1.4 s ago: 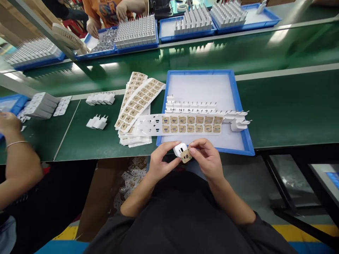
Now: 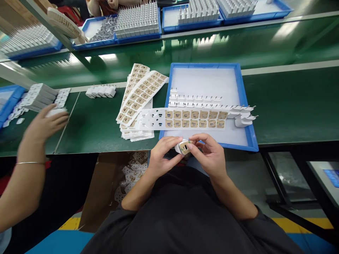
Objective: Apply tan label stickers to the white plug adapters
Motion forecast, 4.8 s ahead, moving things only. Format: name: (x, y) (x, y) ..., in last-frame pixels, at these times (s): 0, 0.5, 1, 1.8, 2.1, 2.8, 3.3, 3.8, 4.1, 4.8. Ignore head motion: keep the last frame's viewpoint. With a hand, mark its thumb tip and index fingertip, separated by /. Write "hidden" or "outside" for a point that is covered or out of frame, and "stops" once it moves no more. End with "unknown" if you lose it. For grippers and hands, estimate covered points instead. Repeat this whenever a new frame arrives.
white plug adapter: (182, 147) (180, 144) (183, 140) (181, 141) (177, 143) (123, 131) (100, 113) (97, 113) stops
tan label sticker: (184, 147) (181, 146) (186, 142) (182, 143) (177, 145) hidden hidden hidden hidden hidden
left hand: (183, 153)/(185, 140) (182, 150)/(181, 139) (184, 146)/(181, 142) (183, 147)/(177, 140) (181, 150)/(175, 139) (128, 132)/(116, 124) (106, 115)/(92, 109) (165, 111)/(164, 109) (165, 111)/(166, 109) (166, 113)/(168, 107)
right hand: (189, 145)/(189, 140) (185, 143)/(185, 135) (183, 143)/(184, 138) (185, 144)/(181, 136) (184, 144)/(182, 145) (149, 173)/(144, 175) (179, 154)/(173, 153) (213, 123)/(209, 121) (176, 118)/(170, 117) (170, 114)/(167, 115)

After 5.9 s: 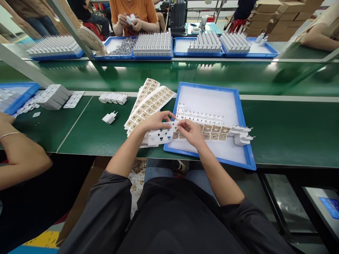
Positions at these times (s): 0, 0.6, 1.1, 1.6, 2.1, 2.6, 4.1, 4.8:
white plug adapter: (181, 107) (181, 107) (182, 108) (175, 114) (179, 145) (176, 148) (177, 152) (177, 152)
tan label sticker: (179, 126) (189, 127) (191, 133) (191, 140) (183, 157) (182, 158) (180, 154) (178, 152)
left hand: (171, 128)/(175, 119) (171, 127)/(174, 122) (185, 108)/(184, 106) (168, 113)/(167, 111) (177, 147)/(180, 139) (182, 156)/(179, 143) (180, 161)/(178, 146) (179, 160)/(178, 145)
right hand: (179, 127)/(178, 126) (188, 125)/(187, 125) (193, 132)/(191, 131) (196, 137)/(195, 136) (189, 149)/(188, 149) (189, 152)/(187, 152) (184, 151)/(187, 147) (183, 149)/(184, 144)

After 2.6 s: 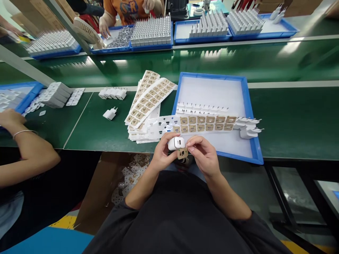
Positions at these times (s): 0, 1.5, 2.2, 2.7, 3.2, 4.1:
tan label sticker: (182, 153) (179, 149) (178, 147) (175, 146) (177, 145) (178, 150)
left hand: (183, 151)/(179, 137) (181, 156)/(178, 141) (180, 155)/(177, 140) (179, 153)/(172, 140) (180, 152)/(173, 141) (182, 155)/(173, 147)
right hand: (189, 147)/(188, 147) (185, 146)/(187, 142) (184, 144)/(184, 139) (180, 146)/(180, 139) (176, 151)/(179, 139) (181, 145)/(179, 143)

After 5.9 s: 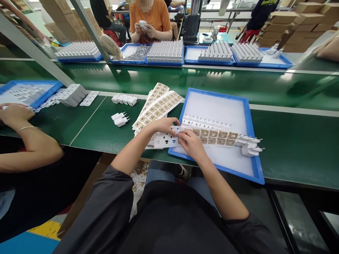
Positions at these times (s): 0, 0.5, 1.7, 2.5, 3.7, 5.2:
white plug adapter: (185, 121) (185, 121) (185, 121) (185, 121) (187, 118) (188, 154)
tan label sticker: (181, 140) (181, 140) (187, 139) (192, 141) (199, 143) (193, 157)
left hand: (175, 136)/(179, 125) (175, 137)/(179, 127) (174, 139)/(179, 130) (192, 144)/(189, 145) (190, 118)/(188, 118) (188, 159)/(193, 147)
right hand: (181, 138)/(176, 136) (183, 139)/(180, 140) (185, 140)/(182, 138) (197, 143)/(195, 139) (203, 144)/(202, 143) (198, 155)/(197, 154)

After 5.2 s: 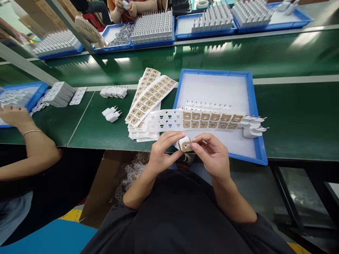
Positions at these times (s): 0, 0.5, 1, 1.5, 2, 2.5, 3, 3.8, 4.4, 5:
white plug adapter: (183, 143) (182, 144) (181, 144) (180, 144) (178, 138) (180, 142) (180, 143) (152, 131) (114, 108) (113, 107)
tan label sticker: (186, 146) (185, 146) (183, 145) (181, 144) (179, 139) (182, 145) (181, 149) (163, 165) hidden hidden
left hand: (183, 148)/(187, 135) (184, 149)/(187, 135) (183, 148)/(187, 135) (181, 147)/(185, 134) (180, 145)/(177, 131) (180, 144)/(180, 138) (182, 147)/(181, 141) (159, 136)/(151, 126) (117, 111)/(111, 106) (116, 109)/(107, 104)
right hand: (192, 144)/(192, 142) (190, 143)/(190, 142) (188, 142)/(189, 142) (185, 140)/(186, 141) (177, 145)/(180, 132) (180, 143)/(183, 138) (184, 142)/(184, 141) (163, 159)/(162, 161) (147, 169)/(141, 169) (184, 133)/(179, 131)

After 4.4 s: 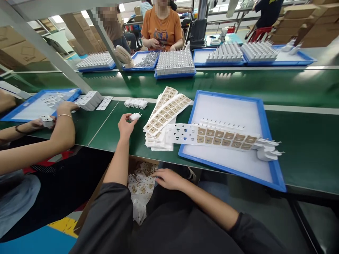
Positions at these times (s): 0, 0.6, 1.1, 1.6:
blue tray full of white adapters: (175, 64) (175, 64) (175, 64) (162, 62)
left hand: (136, 120)/(132, 115) (136, 118)/(129, 113) (147, 107)/(147, 107) (149, 108)/(150, 107)
right hand: (157, 180)/(151, 179) (201, 147)/(196, 145) (206, 98)/(203, 97) (173, 89)/(173, 85)

